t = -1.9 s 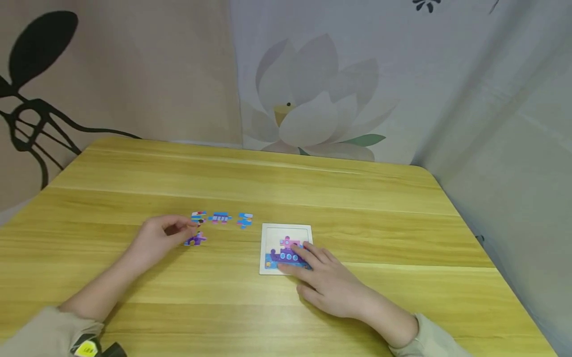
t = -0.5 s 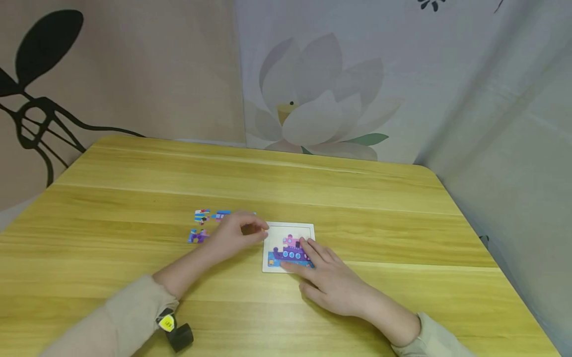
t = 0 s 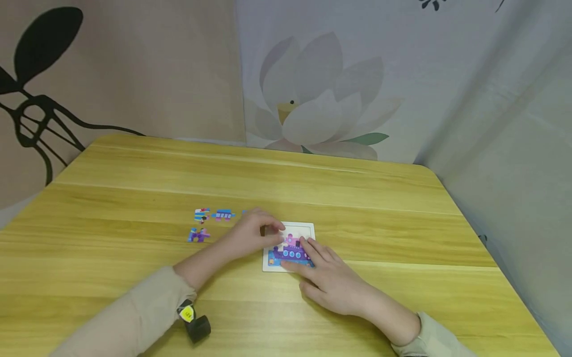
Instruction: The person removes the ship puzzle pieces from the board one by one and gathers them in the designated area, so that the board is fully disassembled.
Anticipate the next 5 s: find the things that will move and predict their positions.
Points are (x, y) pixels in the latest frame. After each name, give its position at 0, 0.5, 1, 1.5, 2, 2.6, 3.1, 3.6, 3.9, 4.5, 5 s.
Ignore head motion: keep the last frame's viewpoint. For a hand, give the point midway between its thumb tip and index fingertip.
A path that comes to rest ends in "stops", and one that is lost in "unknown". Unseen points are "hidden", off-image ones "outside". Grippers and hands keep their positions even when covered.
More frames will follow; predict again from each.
pink and purple puzzle piece: (291, 245) (291, 245) (291, 244) (292, 244) (289, 242) (279, 240) (257, 238) (240, 237) (232, 237) (222, 239) (220, 238)
left hand: (279, 236) (288, 242) (287, 243) (287, 240) (286, 233) (275, 230) (254, 229) (238, 227) (230, 227) (221, 229) (216, 229)

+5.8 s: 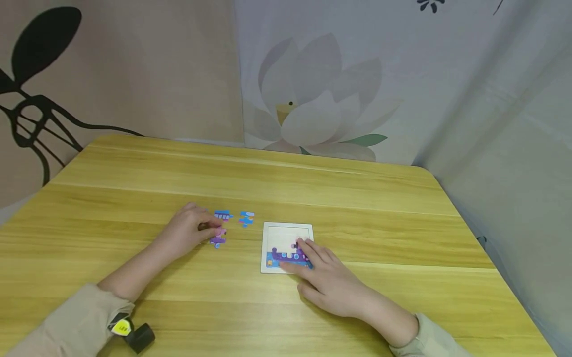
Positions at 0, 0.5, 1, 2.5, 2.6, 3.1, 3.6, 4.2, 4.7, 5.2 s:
left hand: (217, 230) (218, 230) (222, 226) (254, 240) (256, 240) (270, 241) (289, 240) (296, 243) stops

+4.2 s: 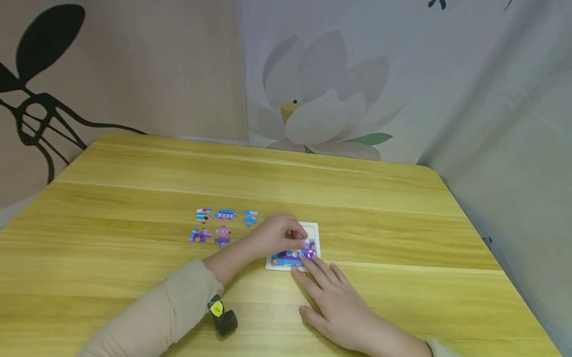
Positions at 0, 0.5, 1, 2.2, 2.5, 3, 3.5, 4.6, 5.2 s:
purple, red and blue puzzle piece: (307, 245) (308, 245) (309, 244) (279, 227) (258, 228) (249, 236) (246, 238) hidden hidden
left hand: (300, 243) (299, 245) (300, 245) (271, 222) (250, 224) (241, 234) (239, 237) (273, 249) (277, 258)

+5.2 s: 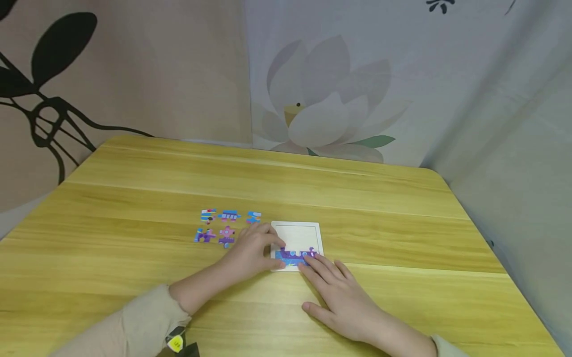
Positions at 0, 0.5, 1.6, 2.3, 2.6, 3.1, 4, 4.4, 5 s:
blue and purple corner puzzle piece: (282, 256) (281, 256) (278, 249) (239, 251) (225, 254) (204, 255) (196, 258) stops
left hand: (280, 258) (279, 257) (273, 242) (235, 244) (221, 246) (201, 246) (194, 253) (194, 252) (219, 246)

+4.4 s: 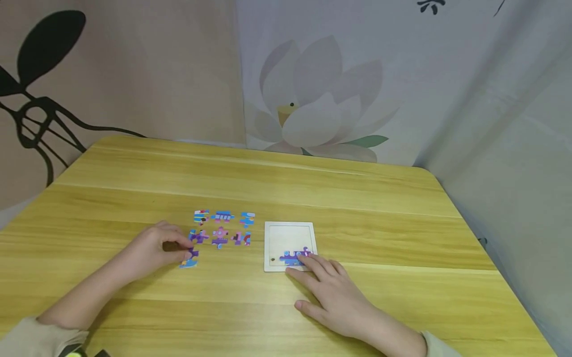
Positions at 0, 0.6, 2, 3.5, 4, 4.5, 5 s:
blue and purple edge puzzle piece with portholes: (290, 258) (290, 258) (292, 259) (292, 258) (292, 256) (263, 256) (235, 258)
left hand: (186, 254) (212, 247) (282, 255) (285, 258) (282, 251) (252, 252) (226, 255)

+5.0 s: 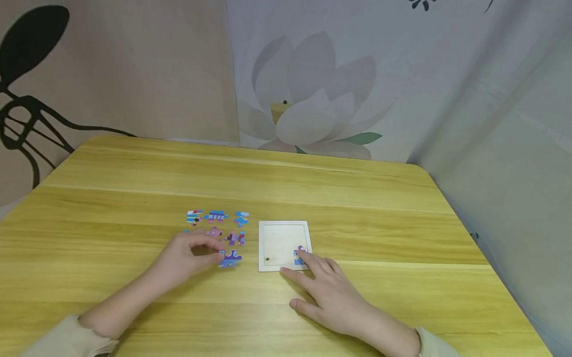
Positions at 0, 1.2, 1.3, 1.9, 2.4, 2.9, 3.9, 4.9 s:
blue and purple edge puzzle piece with portholes: (229, 259) (210, 261) stops
left hand: (220, 255) (203, 258) (203, 260) (203, 260) (214, 252) (241, 250) (279, 247) (293, 256)

